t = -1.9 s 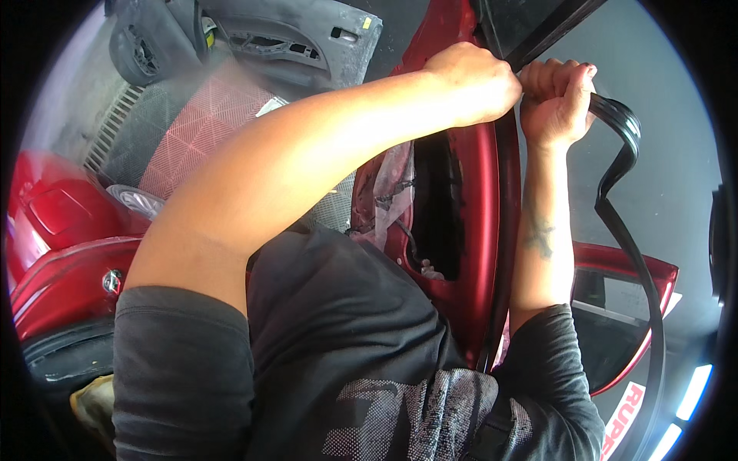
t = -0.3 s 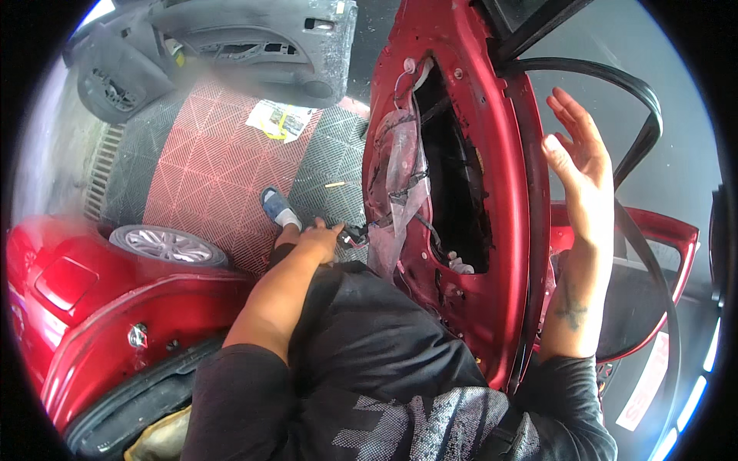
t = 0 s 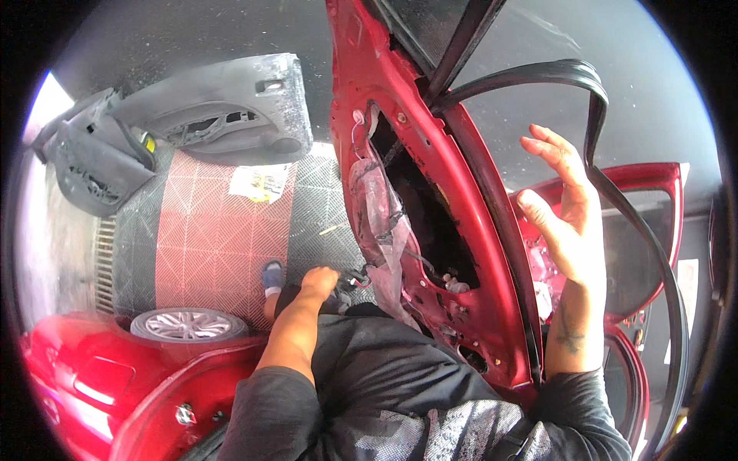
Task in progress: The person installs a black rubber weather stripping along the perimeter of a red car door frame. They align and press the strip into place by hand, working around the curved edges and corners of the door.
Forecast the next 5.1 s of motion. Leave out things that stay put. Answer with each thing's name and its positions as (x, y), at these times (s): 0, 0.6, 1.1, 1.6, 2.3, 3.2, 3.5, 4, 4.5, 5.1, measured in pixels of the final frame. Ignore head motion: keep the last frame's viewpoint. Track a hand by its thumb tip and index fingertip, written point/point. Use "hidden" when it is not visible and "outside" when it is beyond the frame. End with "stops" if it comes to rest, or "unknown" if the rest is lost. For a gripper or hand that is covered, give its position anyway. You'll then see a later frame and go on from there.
black window switch panel: (346, 284) (359, 276) (399, 309) stops
left hand: (333, 280)/(335, 279) (350, 276)/(342, 268) (434, 305)/(434, 291) (376, 316)/(395, 303) (380, 319)/(391, 308) (378, 321)/(391, 309) (378, 321)/(394, 307) (375, 321)/(390, 309) (377, 323)/(393, 307) (375, 323)/(387, 307)
right hand: (523, 197)/(528, 145) (373, 302)/(378, 296) (348, 305)/(357, 297) (352, 310)/(364, 300) (351, 311)/(357, 303) stops

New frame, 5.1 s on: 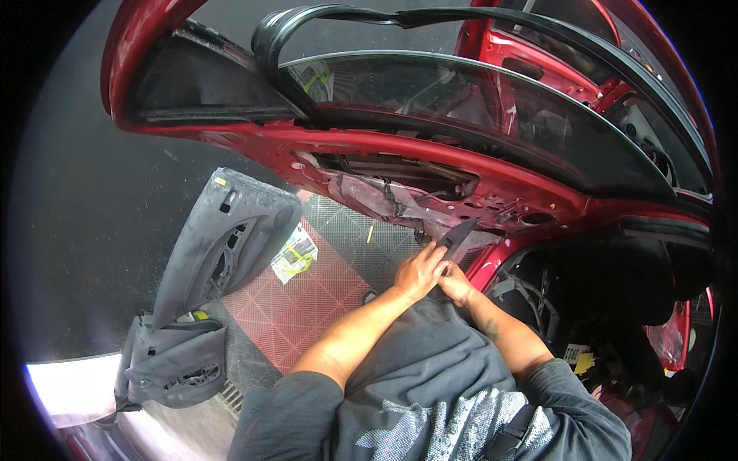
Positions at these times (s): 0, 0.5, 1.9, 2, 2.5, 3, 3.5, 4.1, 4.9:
black rubber weather strip: (406, 18) (406, 18) (406, 18) (406, 18) (406, 18) (406, 18) (406, 18) outside (430, 10)
black window switch panel: (453, 239) (455, 239) (455, 241) (455, 240) (458, 241) (431, 266) (418, 253) stops
left hand: (446, 264)/(442, 247) (447, 265)/(446, 246) (447, 266)/(446, 246) (447, 266)/(446, 246) (445, 265)/(446, 243) (407, 274)/(405, 256) (301, 266)/(297, 257) (324, 79)/(273, 22) (306, 108)/(291, 106)
right hand: (427, 273)/(426, 265) (429, 274)/(430, 263) (427, 275)/(431, 258) (428, 275)/(432, 258) (430, 274)/(431, 263) (397, 279)/(399, 270) (403, 298)/(401, 282) outside (304, 89)/(288, 72)

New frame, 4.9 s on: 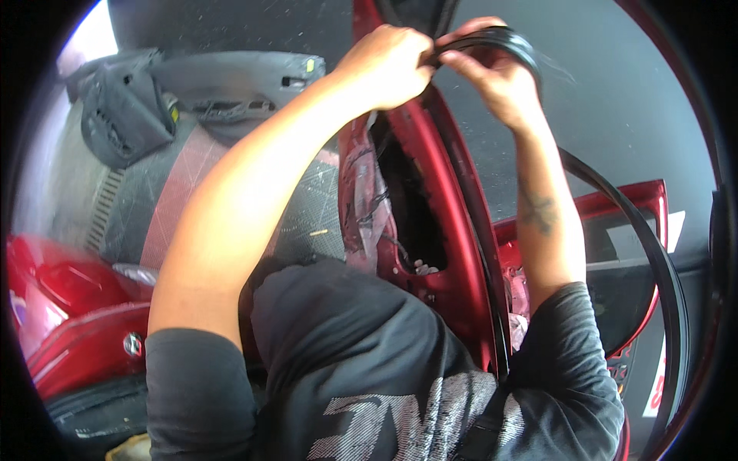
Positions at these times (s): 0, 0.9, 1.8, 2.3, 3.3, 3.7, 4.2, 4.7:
black rubber weather strip: (565, 159) (551, 142) (570, 189) (537, 166) (540, 154) (538, 142) (549, 142) (574, 164)
left hand: (428, 70)/(423, 61) (433, 79)/(415, 82) (425, 88)/(416, 85) (439, 93)/(433, 91) (442, 104)/(437, 105) (436, 111)/(435, 110) (437, 81)/(426, 76) (441, 90)/(432, 73)
right hand: (448, 54)/(457, 35) (442, 59)/(447, 51) (439, 81)/(447, 76) (457, 84)/(460, 86) (458, 95)/(461, 92) (458, 111)/(468, 112) (460, 90)/(455, 81) (468, 86)/(472, 84)

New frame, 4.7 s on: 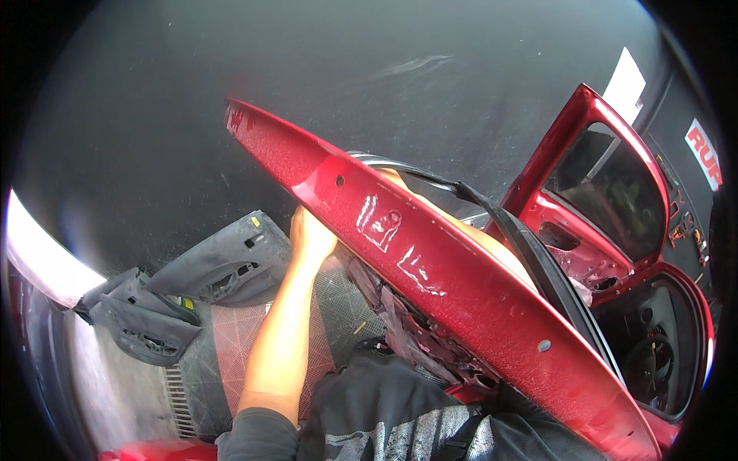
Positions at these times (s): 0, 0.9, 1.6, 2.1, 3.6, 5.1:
black rubber weather strip: (464, 190) (472, 178) (467, 183) (467, 183) (468, 175) (455, 171)
left hand: (341, 211)/(326, 201) (337, 206)/(327, 198) (357, 208)/(314, 177) (348, 198)/(326, 177) (364, 206)/(299, 158) (363, 205)/(302, 159)
right hand: (349, 204)/(352, 196) (372, 205)/(375, 188) (389, 231)/(389, 213) (376, 201)/(372, 174) (341, 151)/(351, 159) (378, 171)/(344, 170)

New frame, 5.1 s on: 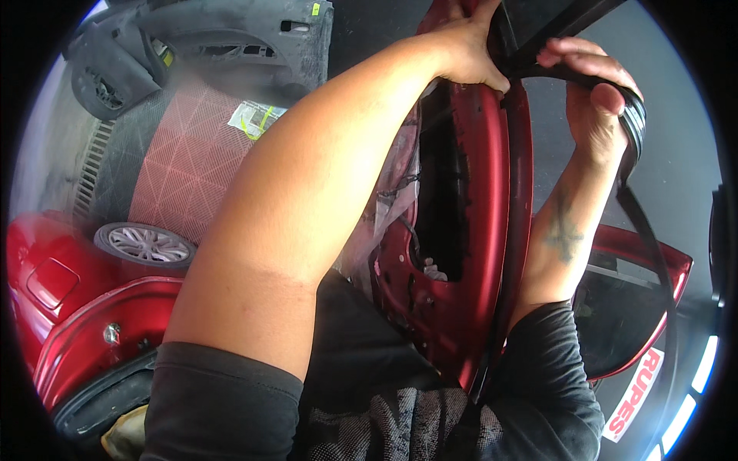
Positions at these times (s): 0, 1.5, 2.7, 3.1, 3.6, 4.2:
black rubber weather strip: (624, 190) (592, 197) (578, 176) (612, 250) (639, 211) (674, 152)
right hand: (631, 116)/(578, 54) (650, 97)/(581, 82) (556, 46)/(531, 82) (571, 70)/(582, 52) (532, 54)/(555, 46) (646, 218)/(624, 198)

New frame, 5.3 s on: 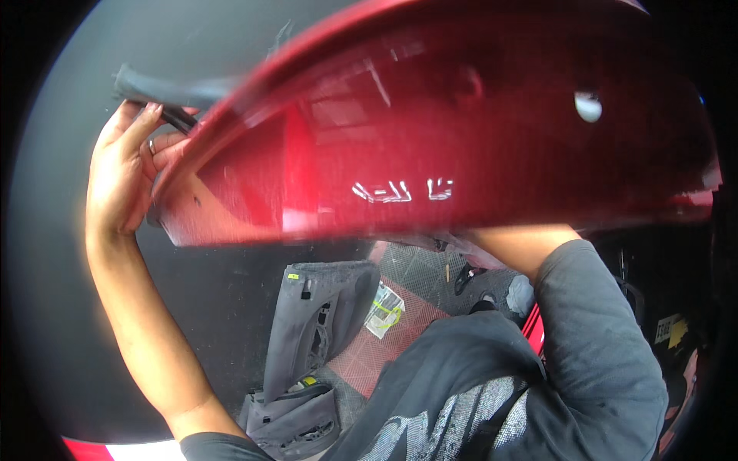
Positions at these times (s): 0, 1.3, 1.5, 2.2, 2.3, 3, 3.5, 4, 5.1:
black rubber weather strip: (156, 95) (256, 169) (261, 166) (110, 110) (109, 107) (133, 90) (116, 88) (134, 77) (105, 131)
left hand: (146, 101)/(156, 90) (129, 108)/(149, 83) (132, 92)/(164, 48) (116, 115)/(133, 147) (117, 113)/(134, 143) (153, 113)/(168, 102) (143, 101)/(152, 63) (167, 105)/(178, 66) (128, 136)/(149, 93)
right hand: (308, 217)/(299, 200) (270, 186)/(299, 190) (286, 177)/(312, 184) (270, 150)/(297, 182) (272, 151)/(301, 180) (280, 175)/(310, 186) (292, 166)/(311, 189) (294, 169)/(314, 191) (475, 296)/(489, 280)

